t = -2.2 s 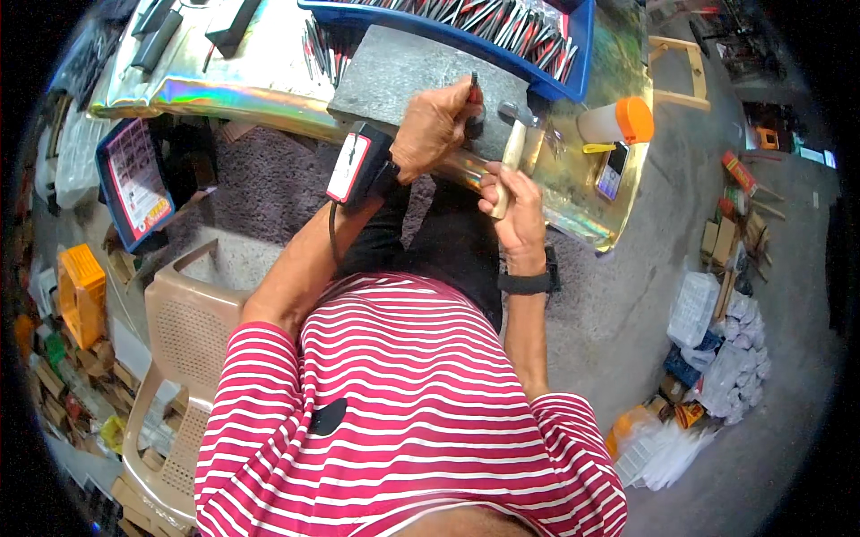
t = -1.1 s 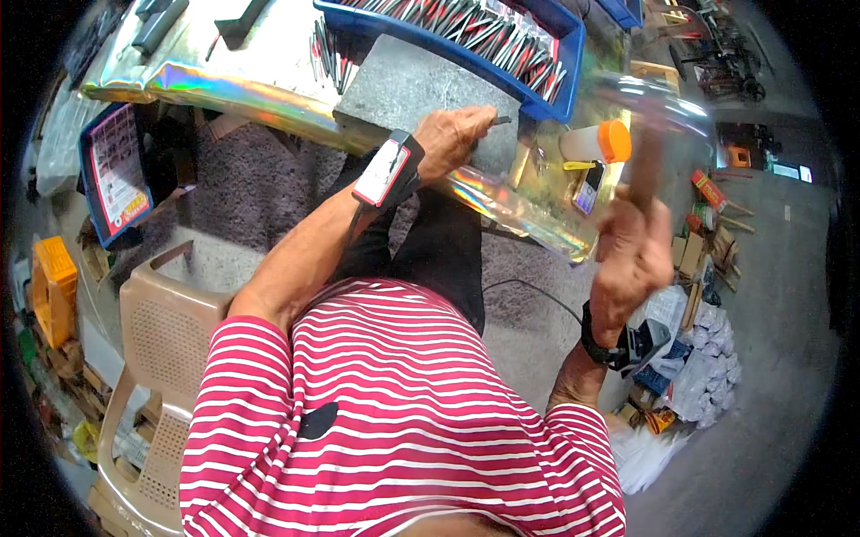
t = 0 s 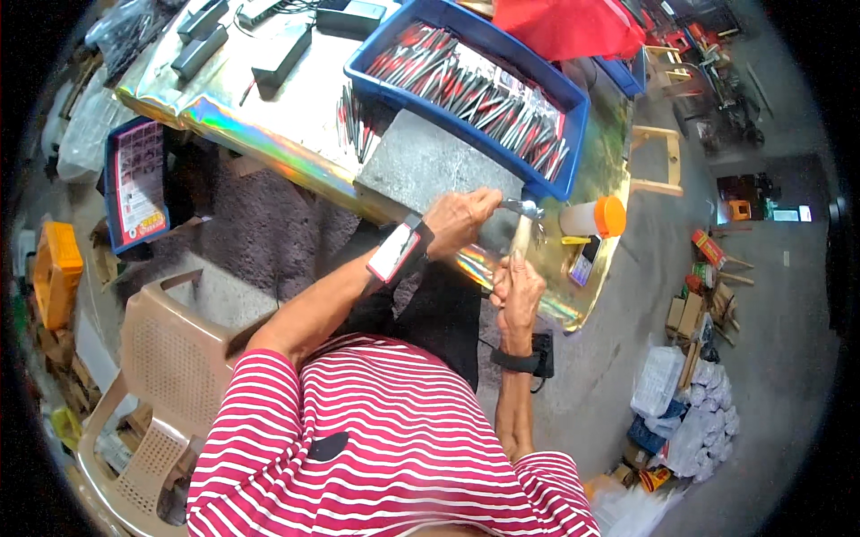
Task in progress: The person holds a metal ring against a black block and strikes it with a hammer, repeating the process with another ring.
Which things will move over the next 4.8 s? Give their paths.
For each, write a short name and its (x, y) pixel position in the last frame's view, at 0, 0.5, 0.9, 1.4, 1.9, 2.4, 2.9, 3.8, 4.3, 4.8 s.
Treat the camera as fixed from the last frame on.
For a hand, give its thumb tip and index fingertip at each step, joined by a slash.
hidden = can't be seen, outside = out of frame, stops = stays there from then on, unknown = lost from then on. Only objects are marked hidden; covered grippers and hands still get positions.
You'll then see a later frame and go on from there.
wooden-handled hammer: (521, 240) (500, 243) stops
red and black pen-like rod: (493, 204) (447, 70) hidden hidden hidden hidden hidden hidden hidden hidden
left hand: (482, 214)/(490, 205) (450, 82)/(439, 78) (431, 68)/(428, 68) (336, 126)/(330, 117) (332, 116)/(328, 106) (339, 123)/(329, 111) (337, 130)/(328, 115) stops
right hand: (519, 253)/(503, 264) (500, 254)/(480, 263) (498, 258)/(487, 275) (533, 318)/(521, 311) outside/(720, 516) (689, 533)/(684, 500) outside/(608, 527) (680, 509)/(652, 518) (674, 519)/(645, 528) (682, 507)/(656, 517)

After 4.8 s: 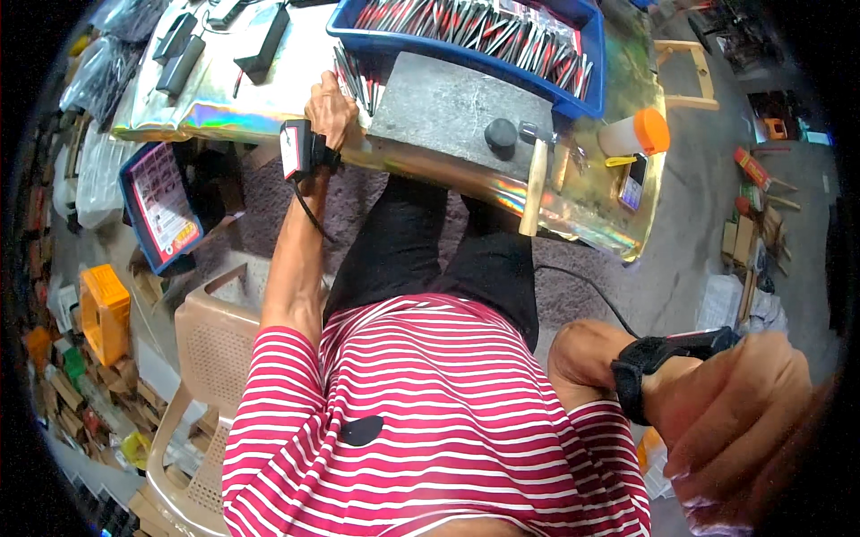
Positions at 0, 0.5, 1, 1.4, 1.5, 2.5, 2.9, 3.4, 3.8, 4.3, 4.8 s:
red and black pen-like rod: hidden hidden hidden hidden hidden hidden hidden hidden hidden (321, 126) (343, 150)
left hand: (340, 93)/(332, 83) (340, 92)/(331, 81) (335, 94)/(327, 82) (345, 100)/(337, 89) (340, 95)/(332, 85) (346, 114)/(335, 96) (338, 106)/(326, 91) (332, 92)/(316, 81) (320, 95)/(320, 91) (330, 136)/(331, 133) (354, 161)/(352, 153)
right hand: (754, 493)/(725, 501) (769, 463)/(750, 474) (764, 459)/(755, 465) (740, 403)/(738, 407) (741, 396)/(743, 402) (717, 407)/(735, 397) (732, 424)/(757, 411) (624, 240)/(617, 200) (588, 188)/(587, 179) (577, 178)/(577, 176) (574, 174)/(580, 172)

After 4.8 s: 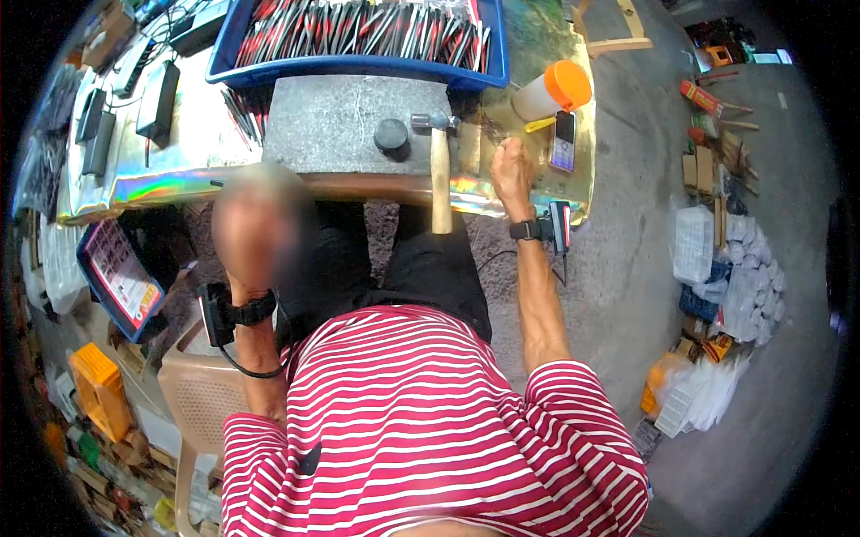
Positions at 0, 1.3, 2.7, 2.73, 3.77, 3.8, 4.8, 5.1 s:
red and black pen-like rod: (249, 192) (292, 197) (305, 196) (304, 196) (337, 160) (339, 159) (322, 162) (332, 151)
small metal ring: hidden hidden hidden hidden (421, 140) (409, 147) (385, 168) (387, 168)
left hand: (260, 200)/(258, 192) (311, 208)/(311, 197) (326, 211)/(328, 197) (326, 210)/(328, 197) (346, 159)/(357, 157) (347, 157)/(360, 155) (347, 162)/(359, 154) (363, 157)/(377, 154)
right hand: (499, 149)/(505, 145) (515, 145)/(517, 146) (504, 149)/(508, 148) (504, 149)/(508, 147) (435, 145)/(433, 142) (421, 148)/(418, 146) (393, 168)/(395, 170) (399, 161)/(398, 165)

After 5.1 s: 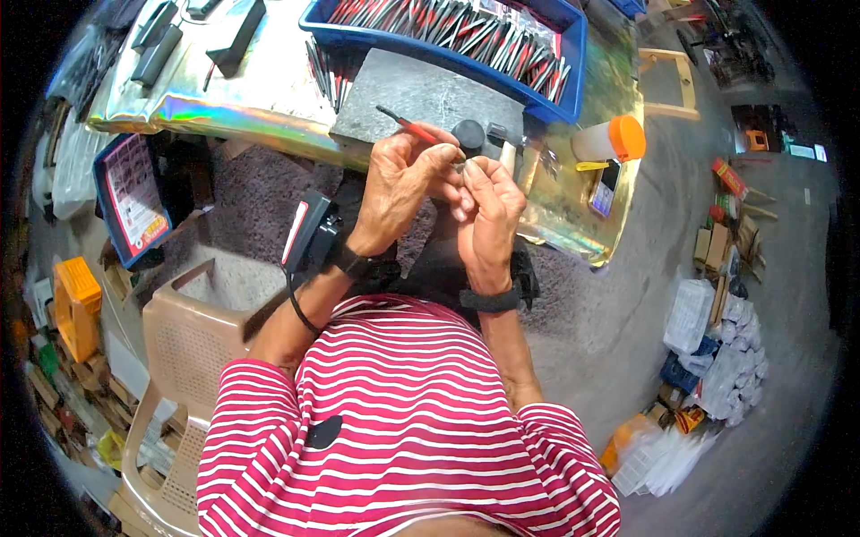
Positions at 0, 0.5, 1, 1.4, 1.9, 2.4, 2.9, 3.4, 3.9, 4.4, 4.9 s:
wooden-handled hammer: (508, 161) (508, 161) (508, 161) (508, 161) (508, 161) (508, 161) (508, 161) (505, 179) (565, 161) (567, 167) (572, 170)
red and black pen-like rod: (419, 132) (454, 115) (460, 113) (458, 110) (459, 108) (459, 108) (470, 114) (484, 128) stops
left hand: (450, 147)/(459, 148) (469, 131)/(472, 130) (470, 129)/(472, 129) (469, 126)/(469, 124) (471, 127)/(471, 127) (472, 127)/(471, 123) (474, 128)/(474, 124) (471, 146)/(481, 133) (478, 145)/(481, 134) (480, 145)/(487, 134) (475, 139)/(481, 130)
right hand: (477, 161)/(472, 165) (488, 164)/(481, 147) (536, 213)/(532, 198) (524, 212)/(525, 200) (516, 209)/(512, 198) (510, 200)/(503, 199) (511, 197)/(501, 197) (495, 191)/(486, 197) (563, 193)/(557, 197) (565, 204)/(570, 198) (563, 202)/(577, 195)

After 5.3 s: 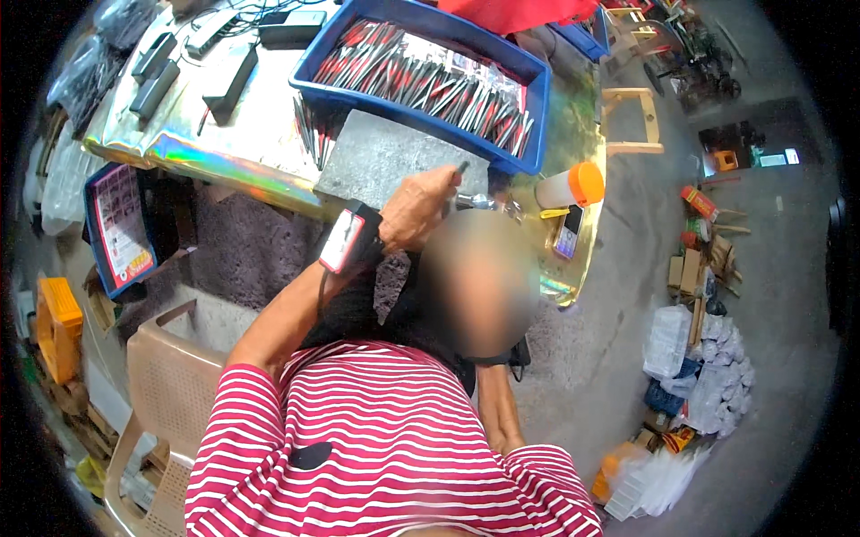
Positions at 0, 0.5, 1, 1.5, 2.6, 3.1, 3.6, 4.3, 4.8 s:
wooden-handled hammer: (480, 215) (475, 211) (476, 222) (469, 248) stops
red and black pen-like rod: (453, 180) (481, 89) hidden hidden hidden hidden hidden hidden hidden
red and black pen-like rod: hidden hidden hidden hidden (280, 142) (277, 158) (348, 182) (401, 193) (394, 193)
left hand: (448, 193)/(454, 182) (471, 113)/(470, 92) (462, 101)/(465, 92) (313, 139)/(299, 135) (289, 151)/(290, 143) (295, 164)/(298, 159) (370, 197)/(374, 187) (413, 199)/(427, 197) (412, 199)/(424, 204)
right hand: (474, 248)/(462, 259) (467, 258)/(452, 264) (477, 261)/(457, 270) (493, 261)/(479, 266) (528, 216)/(530, 218) (528, 213)/(533, 218) (533, 232)/(533, 239) (457, 226)/(451, 216) (445, 225)/(446, 214)

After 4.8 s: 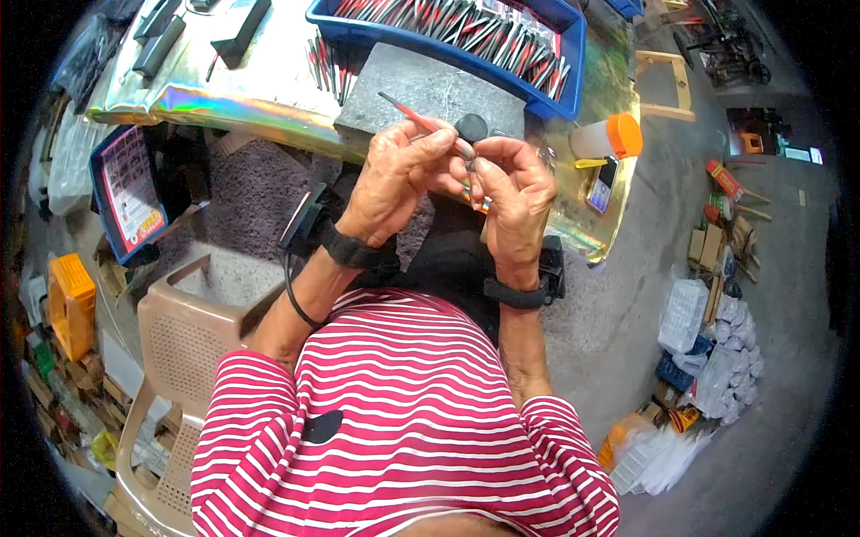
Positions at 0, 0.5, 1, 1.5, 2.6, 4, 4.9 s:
red and black pen-like rod: (425, 122) (434, 126) (459, 94) (467, 101) stops
left hand: (445, 129)/(458, 136) (459, 147)/(463, 145) (476, 114)/(473, 112) stops
right hand: (482, 159)/(482, 148) (479, 170)/(480, 160) (532, 187)/(532, 175) (539, 214)/(538, 207) (515, 209)/(514, 202) (496, 194)/(484, 198) (494, 195)/(483, 196)

